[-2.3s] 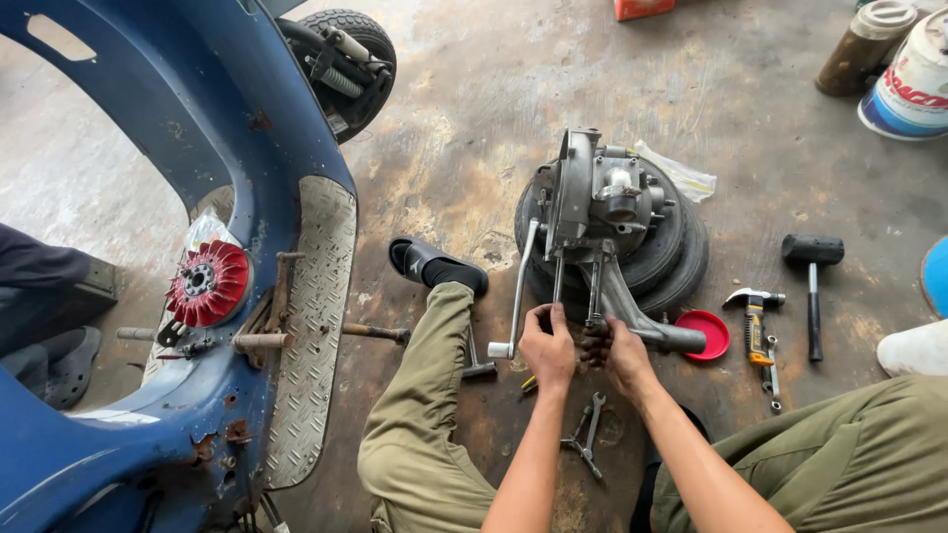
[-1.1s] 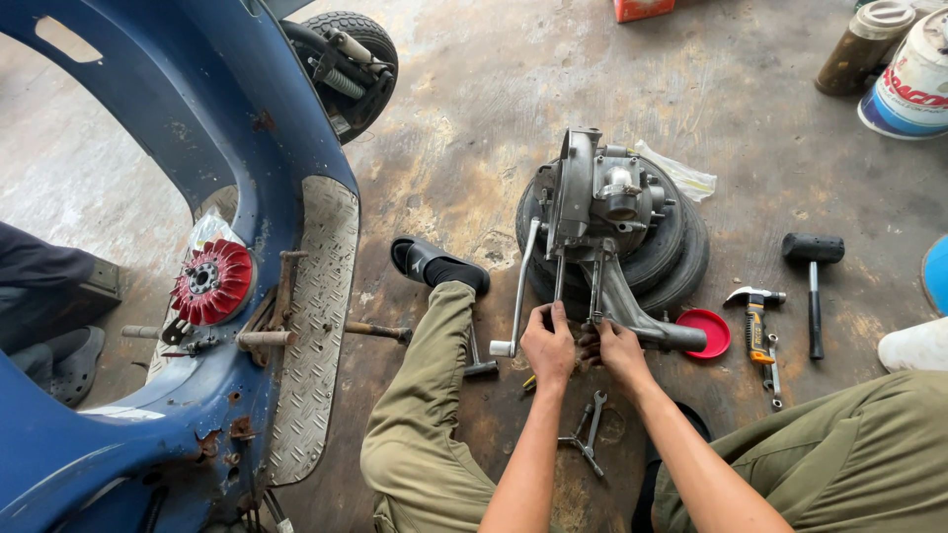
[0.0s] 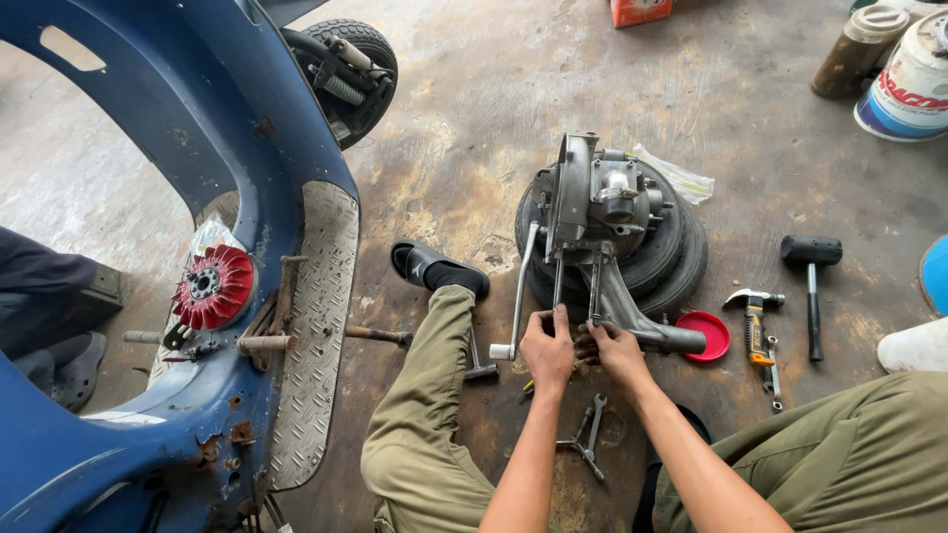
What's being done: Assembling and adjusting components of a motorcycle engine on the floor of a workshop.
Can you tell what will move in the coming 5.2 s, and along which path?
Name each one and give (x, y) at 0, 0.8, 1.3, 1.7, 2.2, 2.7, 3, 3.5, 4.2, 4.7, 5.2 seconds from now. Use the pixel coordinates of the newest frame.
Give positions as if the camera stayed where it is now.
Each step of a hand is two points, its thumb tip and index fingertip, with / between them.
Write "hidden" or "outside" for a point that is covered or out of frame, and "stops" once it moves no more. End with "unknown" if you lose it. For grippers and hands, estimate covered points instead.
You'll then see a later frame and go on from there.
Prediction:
left hand: (557, 306)/(557, 320) (557, 306)/(560, 320) (559, 308)/(561, 320) (560, 308)/(562, 320) (559, 303)/(558, 305) (558, 294)/(557, 294) stops

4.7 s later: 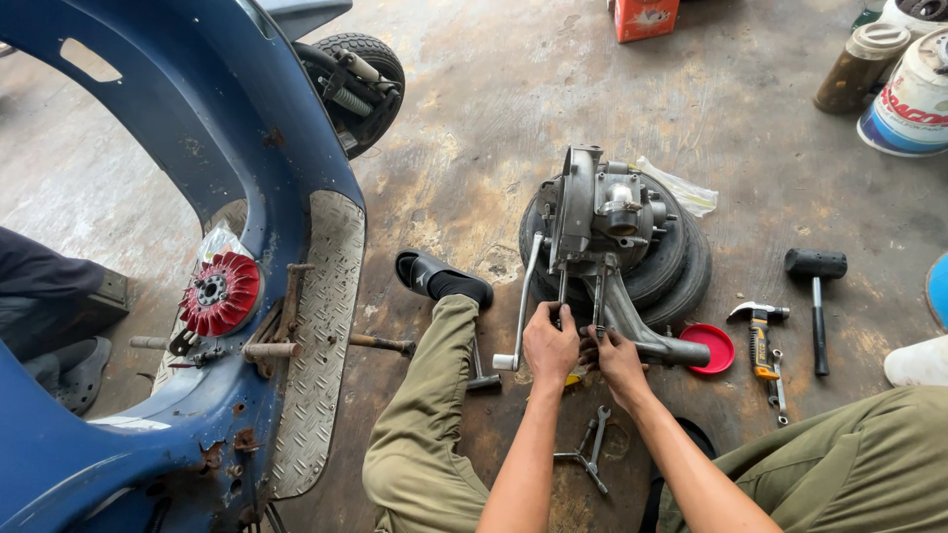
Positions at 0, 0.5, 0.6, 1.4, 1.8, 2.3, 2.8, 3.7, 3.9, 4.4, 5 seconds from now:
left hand: (563, 308)/(562, 309) (562, 308)/(561, 310) (560, 308)/(561, 312) (560, 321)/(558, 310) (563, 316)/(559, 309) (566, 325)/(560, 312) (560, 322)/(564, 311) (562, 320)/(558, 312) (557, 318)/(544, 304) outside outside
right hand: (590, 323)/(586, 337) (590, 325)/(584, 339) (590, 326)/(584, 338) (594, 328)/(588, 338) (596, 326)/(590, 335) (594, 329)/(585, 337) (595, 327)/(585, 337) (610, 329)/(601, 342) (626, 327)/(613, 333) outside outside

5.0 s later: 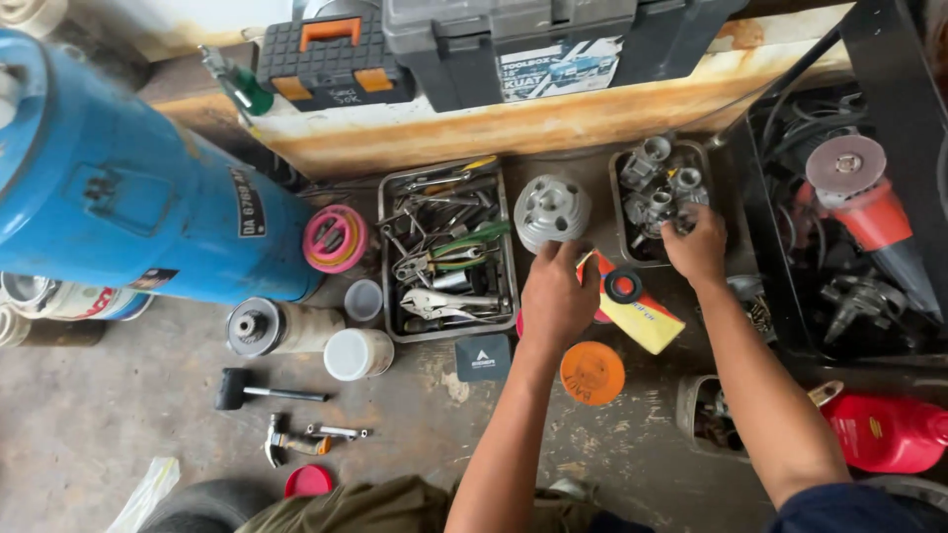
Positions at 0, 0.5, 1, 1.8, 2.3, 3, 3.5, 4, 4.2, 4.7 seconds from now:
silver carburetor: (681, 200) (664, 196) (650, 175) (547, 261) (423, 364) outside outside outside outside outside
left hand: (597, 267)/(589, 253) (611, 264)/(606, 251) (614, 263)/(610, 241) (665, 223)/(634, 231) (351, 340)/(382, 326) outside outside outside outside outside
right hand: (670, 225)/(689, 210) (668, 199)/(683, 184) (636, 173)/(650, 160) unknown

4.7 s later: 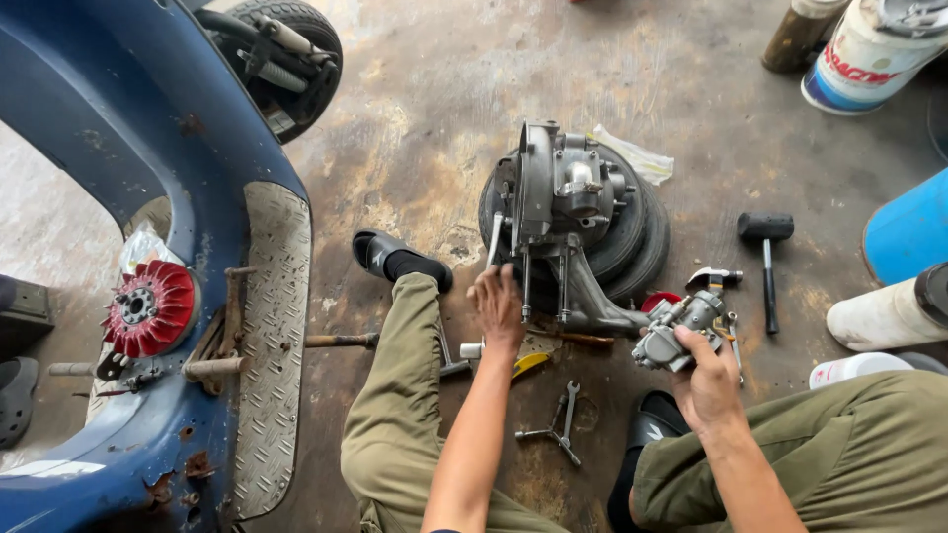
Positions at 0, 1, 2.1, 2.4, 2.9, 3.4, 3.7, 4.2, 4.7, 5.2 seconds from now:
silver carburetor: (678, 330) (677, 330) (701, 320) (696, 319) (698, 319) (684, 325) (677, 325) (664, 332) (661, 325) (651, 324)
grey scooter engine with kick-start lever: (557, 206) (563, 210) (560, 202) (571, 219) (571, 236) (560, 244) stops
stack of black tires: (618, 240) (620, 247) (616, 242) (620, 248) (623, 265) (616, 270) stops
left hand: (507, 285)/(501, 266) (532, 265)/(541, 261) (571, 270)/(581, 270) (582, 288)/(588, 287) (579, 305)/(579, 298) (570, 364)/(568, 359) (508, 334)/(530, 349) (481, 308)/(490, 318) (471, 310)/(466, 298) (474, 318)/(481, 326)
right hand: (677, 321)/(688, 311) (685, 328)/(676, 312) (711, 322)/(697, 304) (707, 318)/(695, 304) (701, 311)/(708, 305) (692, 315)/(695, 309) (682, 316)/(685, 313) (668, 319)/(676, 315) (656, 321)/(677, 306) (649, 339)/(673, 308)

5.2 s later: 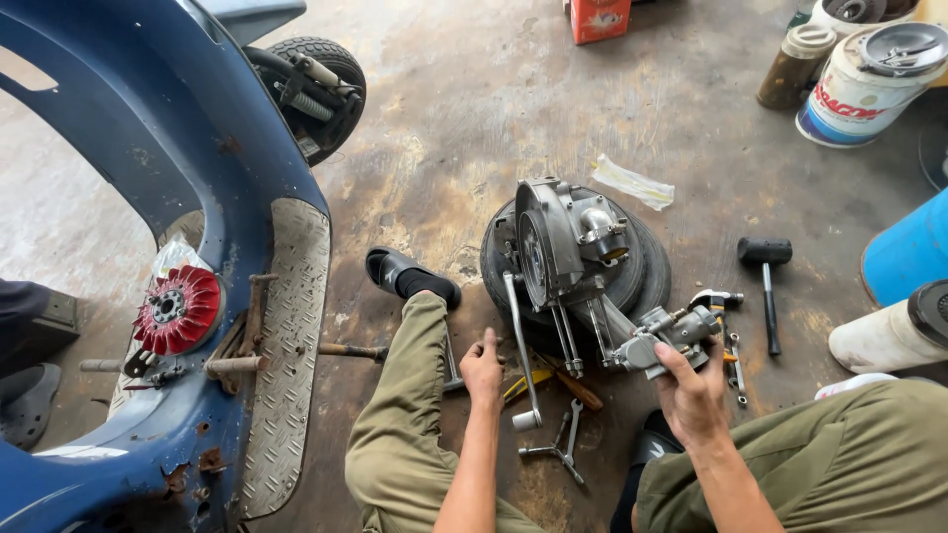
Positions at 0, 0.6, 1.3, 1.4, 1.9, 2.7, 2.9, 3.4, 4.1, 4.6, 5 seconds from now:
silver carburetor: (667, 339) (672, 346) (672, 344) (673, 344) (676, 344) (719, 337) (708, 338) (698, 340) (680, 347) stops
left hand: (490, 336)/(496, 345) (489, 339)/(492, 340) (492, 345)/(486, 334) (488, 342)/(491, 341) (489, 341)/(491, 340) (487, 343)/(481, 329) (493, 340)/(494, 334) (496, 344)/(501, 335) (498, 343)/(505, 336) (507, 344)/(515, 338) (517, 346)/(526, 344)
right hand: (666, 354)/(688, 323) (669, 354)/(686, 326) (672, 353)/(684, 330) (671, 352)/(684, 331) (676, 353)/(687, 332) (726, 335)/(729, 321) (712, 338)/(707, 326) (697, 342)/(700, 327) (690, 342)/(681, 331) (684, 347)/(676, 330) (676, 353)/(691, 321)

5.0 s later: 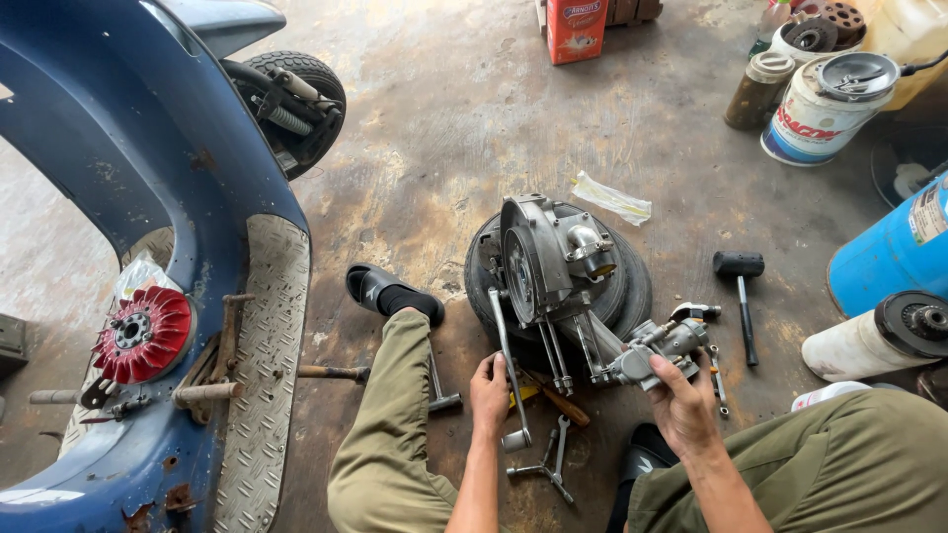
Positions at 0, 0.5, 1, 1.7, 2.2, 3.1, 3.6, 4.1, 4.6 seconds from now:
silver carburetor: (659, 352) (659, 354) (659, 354) (655, 355) (633, 335) (626, 311) stops
left hand: (499, 359)/(507, 357) (492, 357)/(504, 357) (493, 359)/(504, 358) (490, 356)/(499, 354) (485, 250)/(488, 243) (592, 209)/(575, 194) (596, 210)/(576, 199) (598, 207)/(579, 200) (599, 204)/(584, 200)
right hand: (658, 364)/(671, 333) (656, 367)/(681, 334) (656, 364)/(667, 337) (646, 372)/(670, 340) (596, 361)/(646, 325) (587, 317)/(637, 294) (587, 314)/(635, 295) (586, 313)/(630, 292) (587, 315)/(631, 280)

